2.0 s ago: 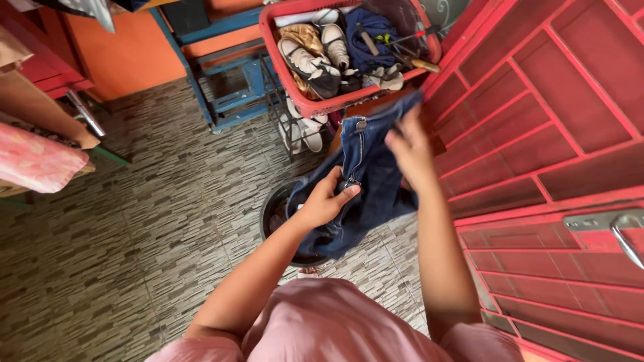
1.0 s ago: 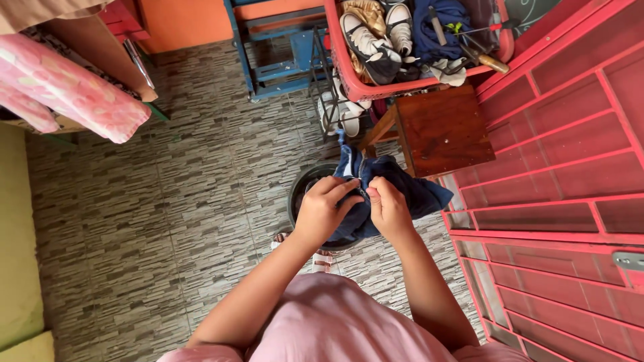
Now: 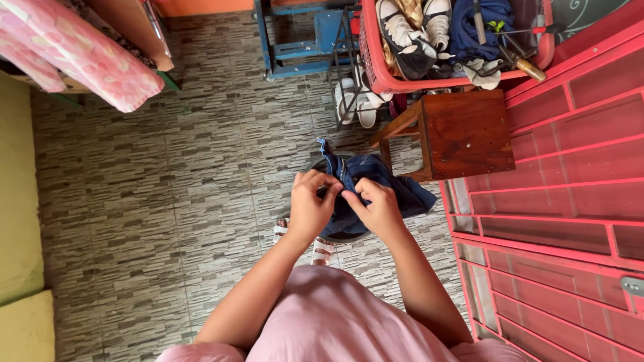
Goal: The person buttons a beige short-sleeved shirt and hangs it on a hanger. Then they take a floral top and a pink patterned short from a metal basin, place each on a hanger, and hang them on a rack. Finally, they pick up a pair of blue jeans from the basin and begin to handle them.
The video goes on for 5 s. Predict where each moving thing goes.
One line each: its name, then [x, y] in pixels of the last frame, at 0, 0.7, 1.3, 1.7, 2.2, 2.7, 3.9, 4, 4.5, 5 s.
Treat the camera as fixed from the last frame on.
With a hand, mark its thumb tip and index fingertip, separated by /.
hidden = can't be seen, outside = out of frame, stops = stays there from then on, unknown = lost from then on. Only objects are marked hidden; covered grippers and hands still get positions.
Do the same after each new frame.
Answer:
blue denim jeans: [364, 195] [357, 198] [350, 195] [349, 195] [350, 194] [354, 193] [330, 179] [315, 168] [325, 188] [377, 184]
left hand: [341, 187]/[338, 189] [331, 174]/[324, 178] [327, 158]/[324, 144] [303, 160]/[307, 161] [332, 170]/[332, 159] [349, 188]/[341, 184] [350, 184]/[342, 175] [361, 192]/[357, 185] [364, 186]/[360, 178] [374, 149]/[357, 140]
right hand: [344, 195]/[355, 195] [342, 215]/[353, 219] [348, 194]/[361, 196] [354, 191]/[365, 196] [359, 194]/[373, 197] [357, 184]/[369, 188] [371, 189]/[371, 180] [377, 170]/[367, 145] [379, 162]/[377, 141] [391, 172]/[387, 159]

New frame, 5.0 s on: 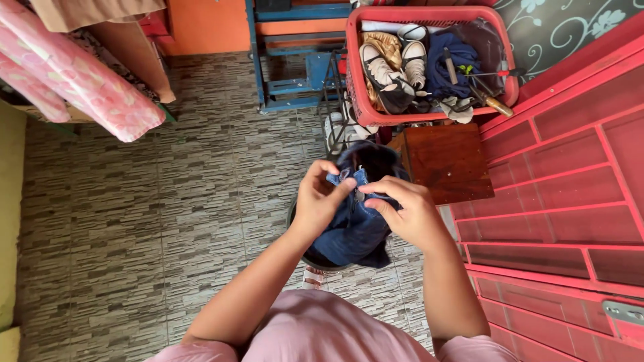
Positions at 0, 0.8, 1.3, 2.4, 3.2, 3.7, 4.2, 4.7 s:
blue denim jeans: [354, 213] [356, 201] [358, 221] [341, 234] [335, 238] [344, 252] [308, 260] [256, 275]
left hand: [352, 181]/[337, 172] [357, 187]/[358, 178] [356, 202]/[360, 195] [337, 212]/[341, 205] [328, 208]/[331, 202] [337, 219]/[344, 214] [301, 242]/[304, 235] [248, 260]/[244, 250]
right hand: [365, 202]/[361, 190] [370, 203]/[378, 201] [359, 210]/[366, 198] [348, 223]/[347, 222] [352, 228]/[343, 222] [345, 230]/[347, 228] [304, 245]/[294, 220] [256, 243]/[251, 247]

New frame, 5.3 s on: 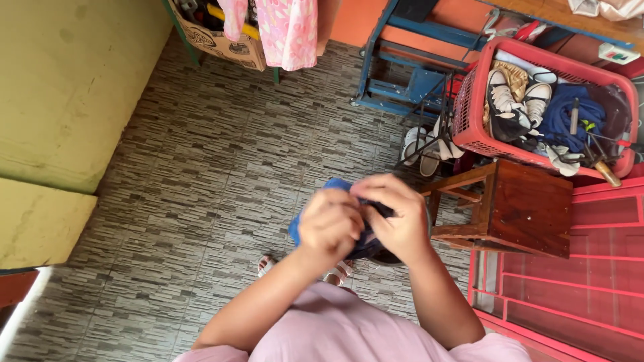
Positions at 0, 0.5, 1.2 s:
blue denim jeans: [347, 221] [348, 218] [363, 238]
left hand: [359, 212]/[358, 225] [363, 199]/[372, 188] [393, 221]/[391, 202]
right hand: [359, 197]/[356, 189] [387, 187]/[375, 196] [393, 205]/[393, 211]

